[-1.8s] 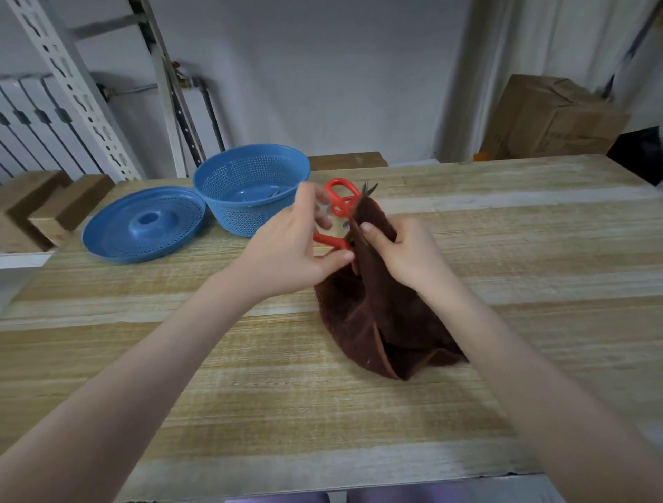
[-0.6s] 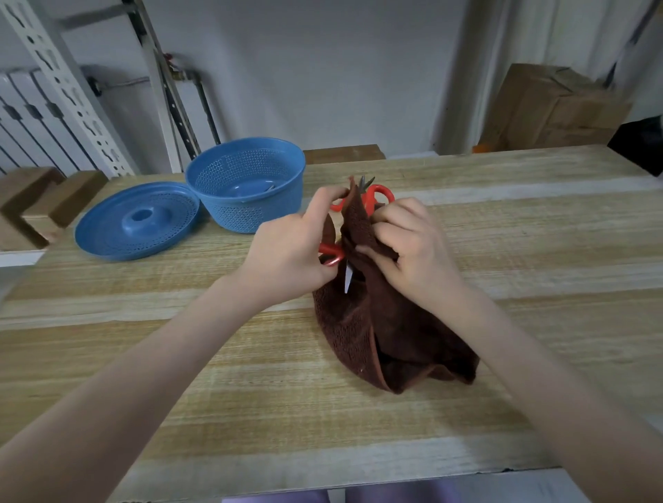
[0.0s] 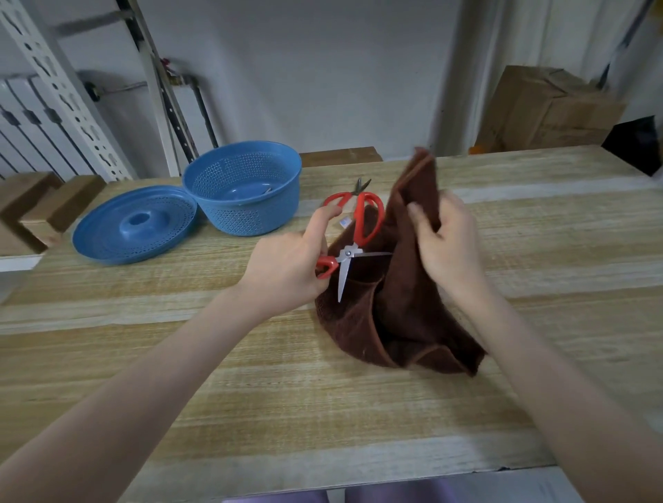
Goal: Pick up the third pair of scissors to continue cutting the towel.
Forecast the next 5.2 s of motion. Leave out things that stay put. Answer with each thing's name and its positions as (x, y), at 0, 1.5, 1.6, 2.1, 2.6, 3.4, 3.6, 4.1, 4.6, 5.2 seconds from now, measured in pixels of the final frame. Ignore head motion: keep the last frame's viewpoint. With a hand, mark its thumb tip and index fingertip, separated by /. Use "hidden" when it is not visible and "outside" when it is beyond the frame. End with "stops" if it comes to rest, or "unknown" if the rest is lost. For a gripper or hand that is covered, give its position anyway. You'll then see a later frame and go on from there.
red-handled scissors: (350, 251) (340, 232) (336, 239) (340, 238) (336, 262) (337, 242) (349, 246) (358, 255) (348, 260) (343, 268)
brown towel: (399, 296) (347, 321) (350, 322) (351, 325) (384, 318) (398, 287) (383, 292) (392, 301) (386, 264) (388, 295)
left hand: (330, 266)/(337, 205) (327, 250)/(319, 192) (322, 256)/(318, 190) (330, 253)/(333, 197) (334, 275)/(327, 229) (315, 233)/(295, 236) (330, 235)/(309, 236) (332, 241)/(314, 242) (329, 244)/(317, 241) (334, 249)/(323, 250)
right hand: (409, 201)/(405, 201) (346, 240)/(342, 243) (347, 246)/(348, 250) (342, 247)/(335, 249) (356, 261)/(352, 264) (427, 195)/(417, 212) (369, 204)/(372, 218) (357, 248)/(361, 255) (396, 174)/(372, 183) (349, 246)/(359, 258)

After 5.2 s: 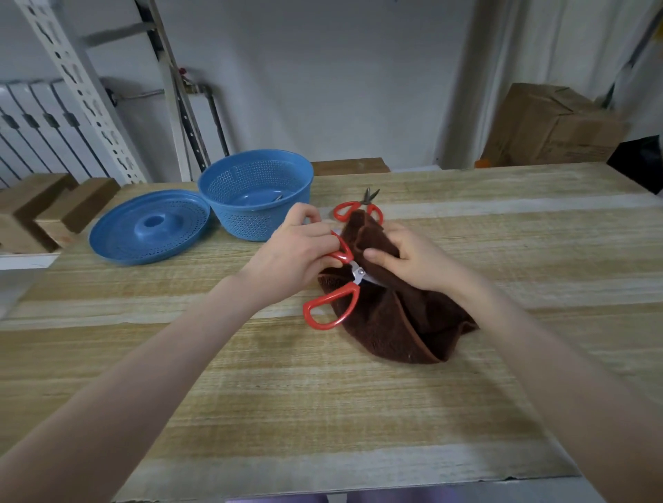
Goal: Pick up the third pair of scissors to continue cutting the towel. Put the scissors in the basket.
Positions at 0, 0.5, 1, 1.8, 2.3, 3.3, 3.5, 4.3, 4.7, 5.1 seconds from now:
red-handled scissors: (352, 275) (349, 271) (349, 278) (332, 218) (329, 197) (319, 188) (298, 183) (256, 200) (261, 200) (266, 201)
brown towel: (394, 303) (397, 304) (399, 309) (405, 296) (404, 305) (404, 305) (404, 305) (404, 305) (404, 305) (438, 298)
left hand: (344, 256)/(333, 256) (336, 251)/(327, 254) (345, 252)/(330, 253) (312, 212)/(302, 213) (344, 214)/(358, 229) (288, 199)/(300, 204) (271, 199)/(279, 200) (242, 192)/(239, 184) (252, 196)/(259, 179) (333, 220)/(343, 214)
right hand: (358, 253)/(367, 265) (363, 256)/(369, 258) (351, 251)/(354, 252) (415, 219)/(429, 203) (375, 198)/(371, 220) (346, 206)/(334, 214) (320, 190)/(307, 199) (259, 185)/(256, 181) (319, 249)/(330, 221) (406, 263)/(398, 251)

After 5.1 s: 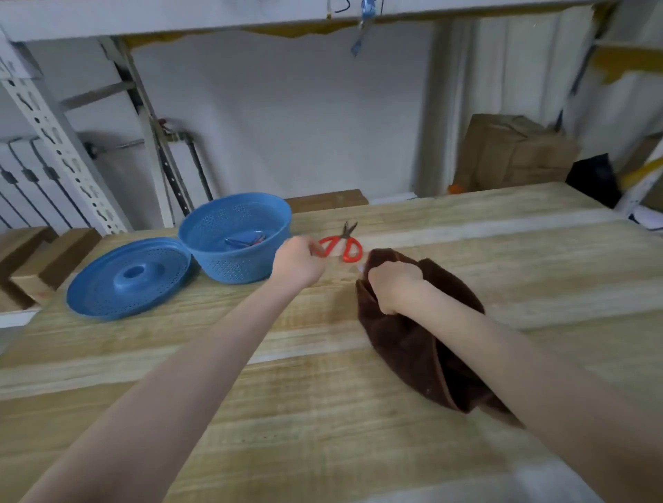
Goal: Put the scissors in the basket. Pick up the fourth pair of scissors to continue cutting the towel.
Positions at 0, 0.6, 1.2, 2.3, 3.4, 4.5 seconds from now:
red-handled scissors: (343, 242) (347, 241) (343, 251) (348, 309) (366, 293) (377, 271)
brown towel: (425, 327) (441, 303) (441, 303) (448, 313) (423, 298) (424, 299)
left hand: (315, 259)/(325, 252) (347, 239)/(337, 250) (308, 258)/(308, 255) (304, 287)/(323, 285) (329, 275)/(335, 242) (366, 286)/(362, 307)
right hand: (389, 295)/(381, 283) (376, 256)/(368, 252) (359, 274)/(354, 273) (404, 249)/(411, 259) (363, 288)/(361, 302) (370, 271)/(369, 286)

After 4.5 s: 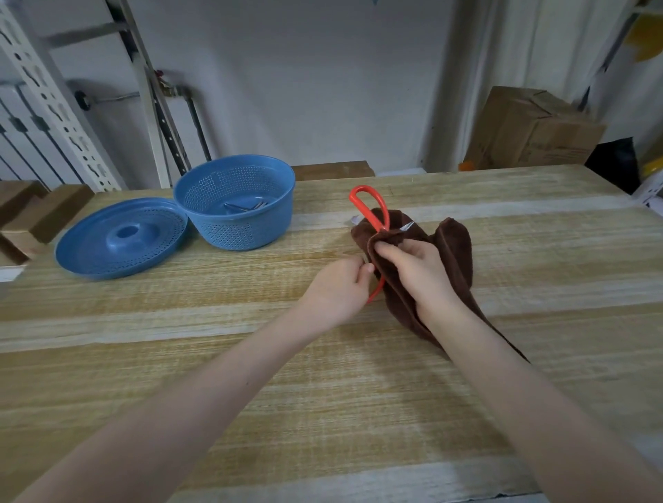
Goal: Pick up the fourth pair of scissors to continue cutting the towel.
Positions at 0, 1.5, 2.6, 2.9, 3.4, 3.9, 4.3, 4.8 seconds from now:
red-handled scissors: (381, 244) (394, 221) (376, 227) (375, 227) (375, 227) (379, 232) stops
brown towel: (430, 275) (453, 269) (423, 308) (418, 310) (426, 312) (424, 313) (422, 315) (414, 314)
left hand: (369, 259)/(364, 281) (344, 244)/(355, 260) (339, 241)/(354, 254) (342, 240)/(353, 254) (353, 242)/(355, 252) (353, 237)/(354, 254) (351, 246)/(353, 252) (336, 237)/(344, 249)
right hand: (374, 243)/(372, 259) (463, 203)/(461, 237) (359, 238)/(362, 236) (357, 244)/(358, 231) (363, 237)/(362, 232) (365, 234)/(371, 230) (359, 244)/(360, 231) (359, 241)/(372, 236)

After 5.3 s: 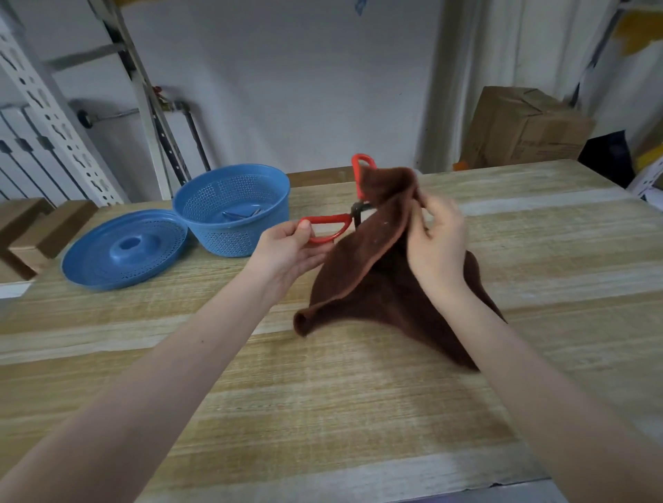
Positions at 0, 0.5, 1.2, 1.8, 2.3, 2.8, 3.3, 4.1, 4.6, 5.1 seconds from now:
red-handled scissors: (354, 209) (379, 208) (372, 234) (370, 238) (374, 237) (375, 241) (379, 238) (375, 235) (371, 235) (371, 230)
brown towel: (388, 270) (401, 276) (410, 300) (403, 301) (404, 301) (403, 305) (403, 307) (399, 308) (400, 305) (405, 300)
left hand: (308, 223)/(322, 228) (327, 228)/(340, 232) (349, 253)/(353, 276) (347, 251)/(346, 274) (347, 255)/(347, 272) (348, 256)/(347, 275) (354, 254)/(351, 271) (349, 252)/(347, 272) (344, 250)/(344, 268) (346, 247)/(346, 261)
right hand: (414, 200)/(397, 201) (404, 206)/(375, 219) (373, 230)/(365, 247) (382, 229)/(374, 243) (388, 244)/(371, 240) (382, 253)/(374, 248) (389, 244)/(381, 244) (378, 247)/(370, 246) stops

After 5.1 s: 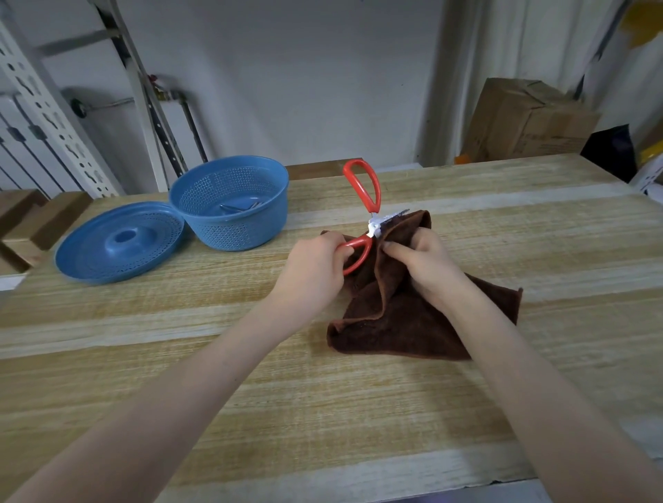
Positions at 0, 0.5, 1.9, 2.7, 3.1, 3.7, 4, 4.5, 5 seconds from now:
red-handled scissors: (373, 224) (373, 221) (373, 214) (369, 218) (374, 218) (379, 209) (371, 214) (368, 214) (367, 223)
right hand: (379, 243)/(372, 242) (390, 227)/(382, 228) (375, 217)/(369, 225) (371, 225)/(364, 233) (382, 242)/(376, 245) (379, 225)/(369, 222) (378, 223)/(367, 234) (377, 219)/(368, 229) (376, 233)/(373, 236)

